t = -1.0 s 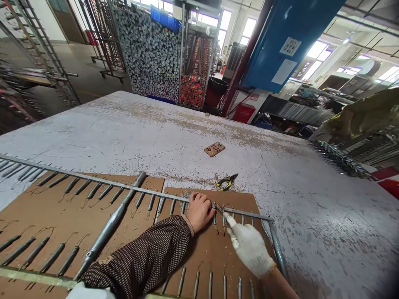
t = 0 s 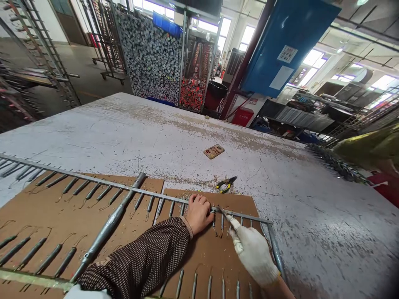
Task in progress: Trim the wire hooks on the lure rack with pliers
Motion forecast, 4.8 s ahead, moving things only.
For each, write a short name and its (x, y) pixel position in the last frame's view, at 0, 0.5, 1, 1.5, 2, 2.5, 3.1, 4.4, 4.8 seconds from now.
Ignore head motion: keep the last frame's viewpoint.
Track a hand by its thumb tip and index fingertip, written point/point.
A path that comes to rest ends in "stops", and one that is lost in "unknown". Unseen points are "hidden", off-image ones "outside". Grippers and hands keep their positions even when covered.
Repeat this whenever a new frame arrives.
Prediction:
small metal hand tool: (227, 216) (229, 213) (250, 225) (253, 233) (252, 233) (249, 236) (245, 238) (251, 218) (245, 220)
metal rack with wire hooks: (112, 224) (113, 221) (116, 215) (116, 216) (116, 217) (116, 219) (116, 216) (118, 211) (117, 213)
left hand: (212, 211)/(209, 211) (212, 211)/(209, 211) (213, 209)/(215, 209) (213, 210)/(214, 213) (208, 201)/(207, 204) (202, 200)/(196, 201) (212, 217)/(213, 217) (223, 213)/(219, 213) (224, 214)/(219, 214)
right hand: (237, 227)/(231, 213) (236, 226)/(232, 211) (253, 240)/(253, 224) (256, 250)/(256, 233) (254, 251)/(255, 235) (251, 252)/(252, 235) (249, 254)/(247, 237) (250, 240)/(248, 221) (248, 237)/(245, 220)

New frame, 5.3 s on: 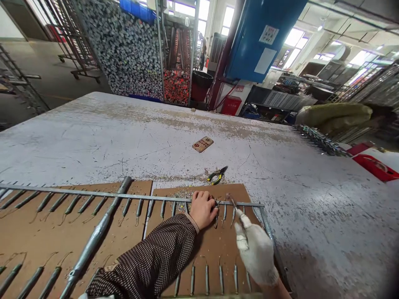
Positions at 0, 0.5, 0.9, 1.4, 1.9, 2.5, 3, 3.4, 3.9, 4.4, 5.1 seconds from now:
small metal hand tool: (237, 210) (228, 211) (233, 213) (238, 215) (237, 210) (232, 214) (230, 213) (229, 214) (236, 212) (236, 210) (240, 208)

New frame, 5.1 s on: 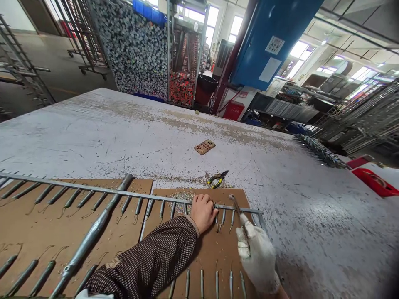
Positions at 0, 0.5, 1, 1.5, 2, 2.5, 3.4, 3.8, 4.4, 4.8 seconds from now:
small metal hand tool: (240, 213) (228, 216) (231, 214) (225, 214) (240, 212) (225, 216) (225, 213) (225, 215) (226, 214) (229, 217)
right hand: (238, 230)/(237, 215) (236, 234)/(229, 216) (236, 229)/(233, 214) (236, 231)/(229, 216) (239, 231)/(236, 214) (236, 228)/(231, 214) stops

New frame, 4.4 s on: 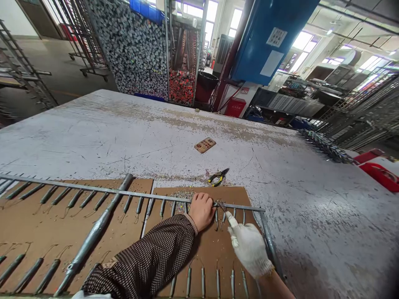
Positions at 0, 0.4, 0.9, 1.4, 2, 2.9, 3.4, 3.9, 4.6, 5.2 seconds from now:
small metal hand tool: (226, 213) (230, 215) (233, 214) (232, 214) (230, 221) (232, 218) (232, 216) (269, 239) (282, 253) (275, 246)
metal rack with wire hooks: (99, 226) (98, 229) (99, 226) (99, 225) (98, 226) (100, 227) (99, 225) (103, 221) (116, 207) (97, 210)
left hand: (214, 208)/(212, 207) (214, 208)/(212, 207) (214, 208)/(212, 207) (216, 211)/(213, 209) (216, 210)/(213, 210) (216, 211)/(213, 209) (215, 210)/(213, 208) (215, 207)/(213, 208) (204, 208)/(206, 203) (198, 195)/(196, 196)
right hand: (238, 229)/(233, 214) (240, 228)/(233, 213) (241, 230)/(232, 213) (238, 228)/(236, 214) (238, 230)/(235, 220) (240, 232)/(234, 217) (239, 234)/(234, 218) (272, 251)/(273, 235) (288, 269)/(287, 254) (280, 254)/(277, 245)

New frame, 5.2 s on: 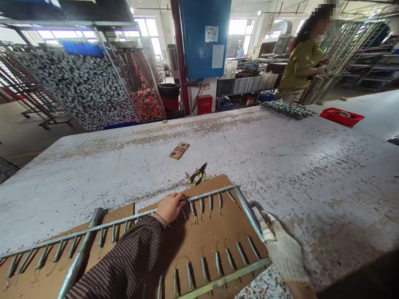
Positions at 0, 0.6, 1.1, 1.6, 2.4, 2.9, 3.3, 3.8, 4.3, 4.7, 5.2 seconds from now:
small metal hand tool: (262, 217) (241, 229) (239, 230) (214, 205) (214, 199) (210, 206) (210, 198) (208, 207) (211, 200) (203, 205) (210, 197)
metal rack with wire hooks: (79, 259) (74, 267) (74, 267) (72, 272) (73, 278) (73, 278) (71, 280) (72, 283) (73, 279) stops
left hand: (183, 202)/(183, 203) (189, 211)/(194, 210) (198, 208)/(196, 207) stops
right hand: (266, 222)/(265, 215) (252, 243)/(246, 225) (246, 244)/(243, 229) (221, 217)/(217, 204) (217, 215)/(213, 203) (216, 215)/(212, 205) (215, 216)/(211, 204) (215, 215)/(211, 204) (214, 216)/(210, 203) (214, 216)/(209, 205) (215, 214)/(210, 202)

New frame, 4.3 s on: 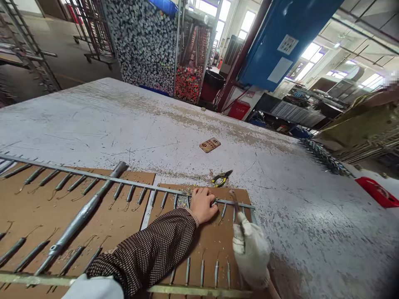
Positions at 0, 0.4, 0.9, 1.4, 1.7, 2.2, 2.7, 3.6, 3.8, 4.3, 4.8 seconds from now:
small metal hand tool: (238, 209) (225, 209) (238, 207) (226, 210) (226, 210) (238, 208) (226, 210) (230, 212) (234, 206) (225, 210) (234, 206)

